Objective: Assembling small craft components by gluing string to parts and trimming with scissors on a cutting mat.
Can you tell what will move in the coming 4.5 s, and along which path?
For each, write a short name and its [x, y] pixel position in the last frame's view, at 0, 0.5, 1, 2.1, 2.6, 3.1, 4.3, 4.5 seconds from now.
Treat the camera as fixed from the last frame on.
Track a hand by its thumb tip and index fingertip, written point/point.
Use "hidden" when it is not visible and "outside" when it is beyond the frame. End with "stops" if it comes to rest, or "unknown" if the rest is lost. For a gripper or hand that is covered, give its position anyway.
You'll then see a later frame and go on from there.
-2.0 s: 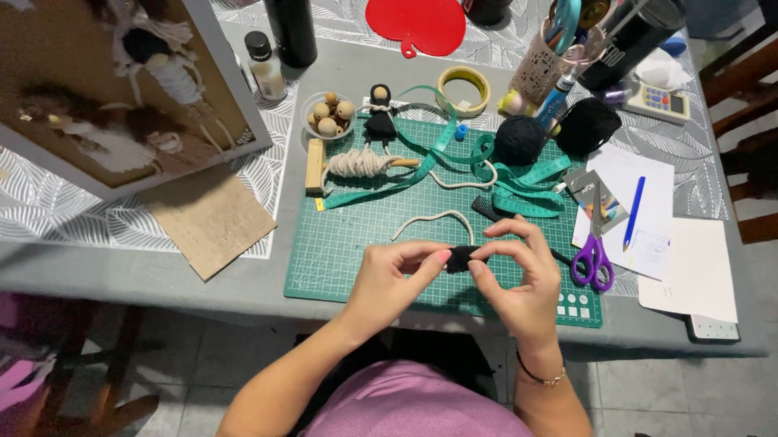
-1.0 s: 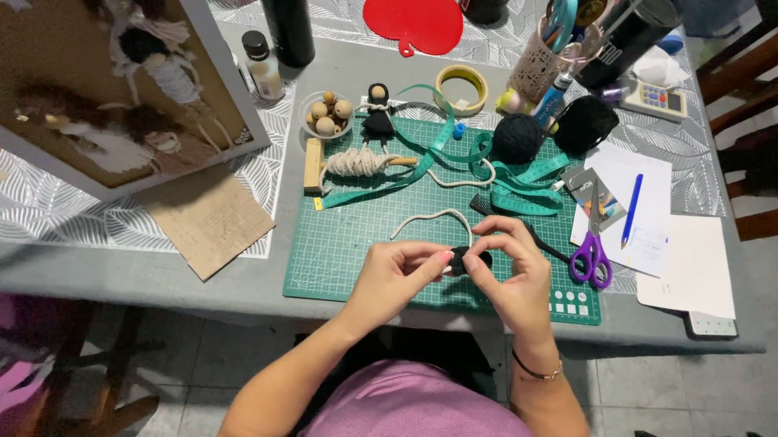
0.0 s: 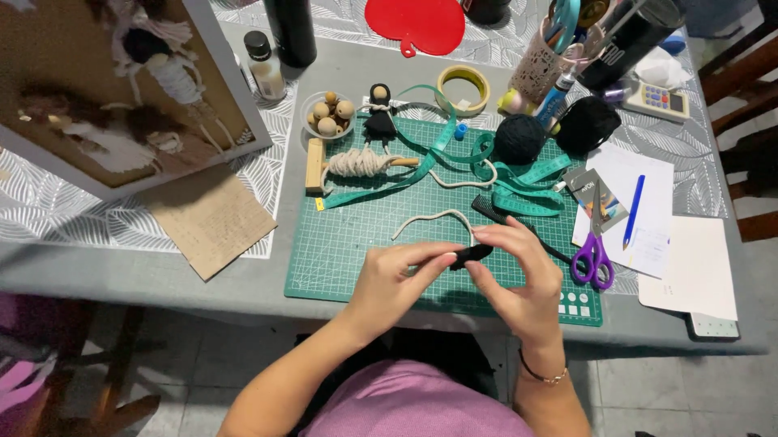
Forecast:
white cord doll body wrapped in black yarn: [466, 256] [468, 258] [443, 260] [434, 245] [434, 245] [434, 245] [433, 267] [431, 263]
blue glue tube: [553, 102] [553, 102] [553, 102] [553, 102] [553, 102] [547, 107] [510, 277] [510, 279]
left hand: [451, 256]/[463, 248] [443, 263]/[446, 235] [427, 287]/[432, 261] [370, 335]/[377, 324] [365, 333]/[370, 323] [372, 311]/[376, 301] [424, 247]/[427, 252] [435, 250]/[431, 251]
right hand: [465, 258]/[473, 239] [474, 251]/[475, 257] [453, 260]/[452, 258] [581, 79]/[586, 75] [582, 60]/[587, 54] [548, 87]/[568, 98] [505, 293]/[511, 259] [504, 293]/[517, 282]

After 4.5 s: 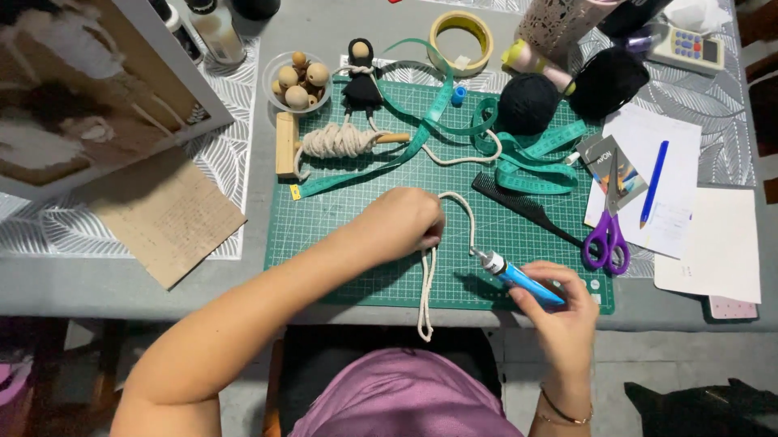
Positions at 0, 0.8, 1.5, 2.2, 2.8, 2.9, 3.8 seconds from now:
blue glue tube: [523, 280] [490, 253] [465, 251] [461, 252] [461, 252] [463, 252] [495, 246]
right hand: [513, 288]/[528, 276] [496, 254]/[519, 245] [472, 253]/[497, 245] [468, 253]/[492, 245] [466, 251]/[491, 242] [468, 252]/[494, 242] [550, 251]/[551, 243]

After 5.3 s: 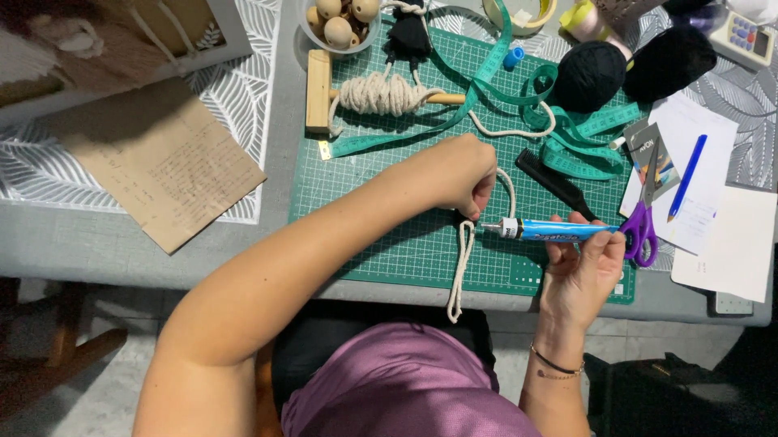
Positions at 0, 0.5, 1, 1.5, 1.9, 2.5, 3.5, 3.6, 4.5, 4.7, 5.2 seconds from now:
blue glue tube: [553, 231] [553, 234] [540, 237] [531, 239] [531, 239] [524, 240] [528, 242] [531, 241] [531, 242] [536, 243] [597, 231]
right hand: [610, 236]/[598, 229] [609, 241]/[602, 233] [597, 251]/[595, 241] [581, 256]/[588, 247] [576, 256]/[584, 244] [568, 259]/[574, 247] [578, 261]/[584, 248] [576, 259]/[582, 246] [574, 259]/[580, 244] [584, 257]/[590, 244] [610, 238]/[602, 223]

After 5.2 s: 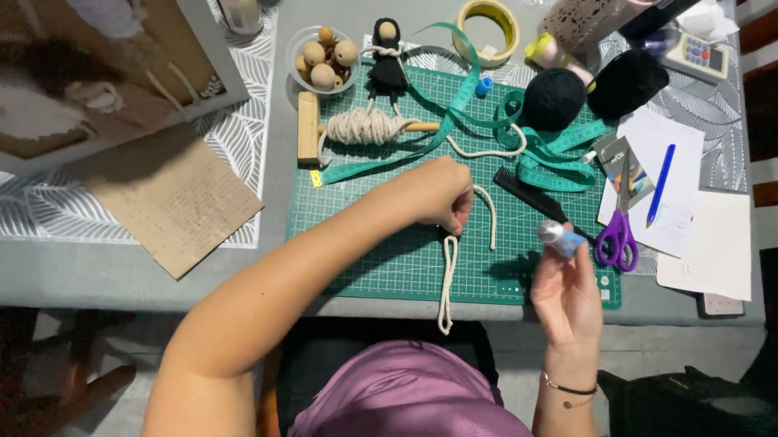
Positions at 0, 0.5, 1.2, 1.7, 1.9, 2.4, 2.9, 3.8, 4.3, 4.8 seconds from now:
white cord doll body wrapped in black yarn: [450, 238] [454, 237] [449, 238] [447, 239] [448, 238] [455, 222] stops
blue glue tube: [562, 239] [590, 284] [696, 43] [618, 40] [619, 49] stops
left hand: [458, 232]/[458, 230] [462, 238]/[459, 229] [457, 237]/[455, 231] [455, 235]/[452, 232] [457, 236]/[453, 231] [443, 238]/[444, 231] [439, 237]/[442, 236] [434, 250]/[447, 239] [425, 264]/[447, 243] [422, 267]/[448, 243]
right hand: [585, 246]/[576, 233] [570, 297]/[560, 265] [639, 56]/[651, 37] [581, 60]/[614, 28] [599, 57]/[631, 31] [475, 235]/[470, 228] [466, 240]/[462, 237] [480, 251]/[465, 246] [488, 255]/[466, 248] [489, 257]/[459, 247]

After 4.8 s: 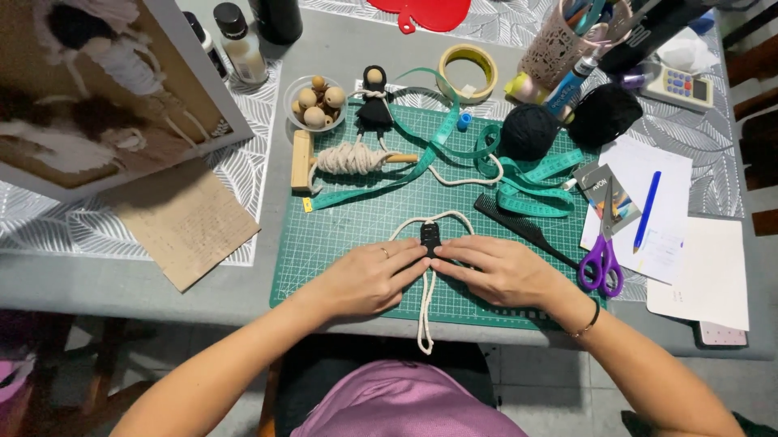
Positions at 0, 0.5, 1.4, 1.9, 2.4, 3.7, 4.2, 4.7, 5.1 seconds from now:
left hand: [402, 284]/[427, 262] [404, 288]/[429, 263] [406, 287]/[430, 258] [406, 297]/[431, 261] [404, 286]/[432, 259] [428, 260]/[431, 259] [429, 261]/[431, 259] [430, 269]/[433, 260] [423, 282]/[432, 256]
right hand: [462, 275]/[435, 265] [463, 277]/[436, 264] [459, 279]/[435, 263] [461, 283]/[435, 265] [464, 276]/[436, 263] [441, 260]/[442, 258] [439, 263]/[440, 260] [445, 268]/[442, 263] [448, 273]/[442, 264]

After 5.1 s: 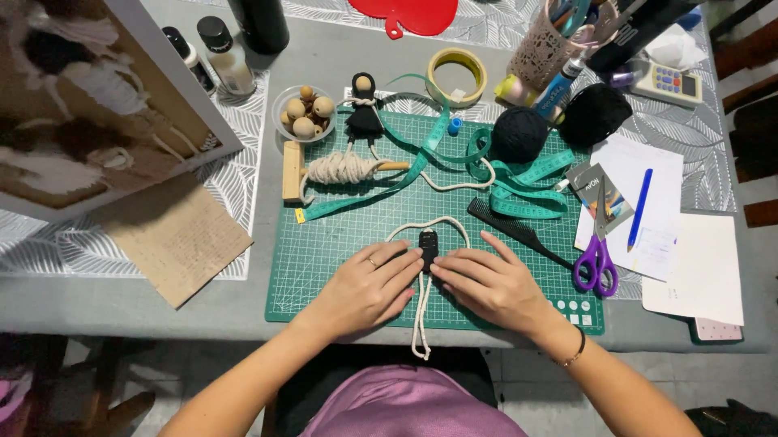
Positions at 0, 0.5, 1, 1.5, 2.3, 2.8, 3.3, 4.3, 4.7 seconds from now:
left hand: [416, 291]/[424, 264] [406, 297]/[426, 266] [402, 299]/[423, 268] [399, 301]/[426, 267] [397, 293]/[426, 269] [396, 297]/[425, 270] [406, 269]/[418, 242] [408, 286]/[396, 253] [441, 268]/[418, 225]
right hand: [440, 281]/[434, 272] [448, 286]/[431, 271] [450, 292]/[429, 274] [451, 291]/[431, 275] [452, 292]/[433, 276] [453, 296]/[430, 274] [462, 257]/[452, 243] [495, 274]/[493, 267] [465, 265]/[470, 241]

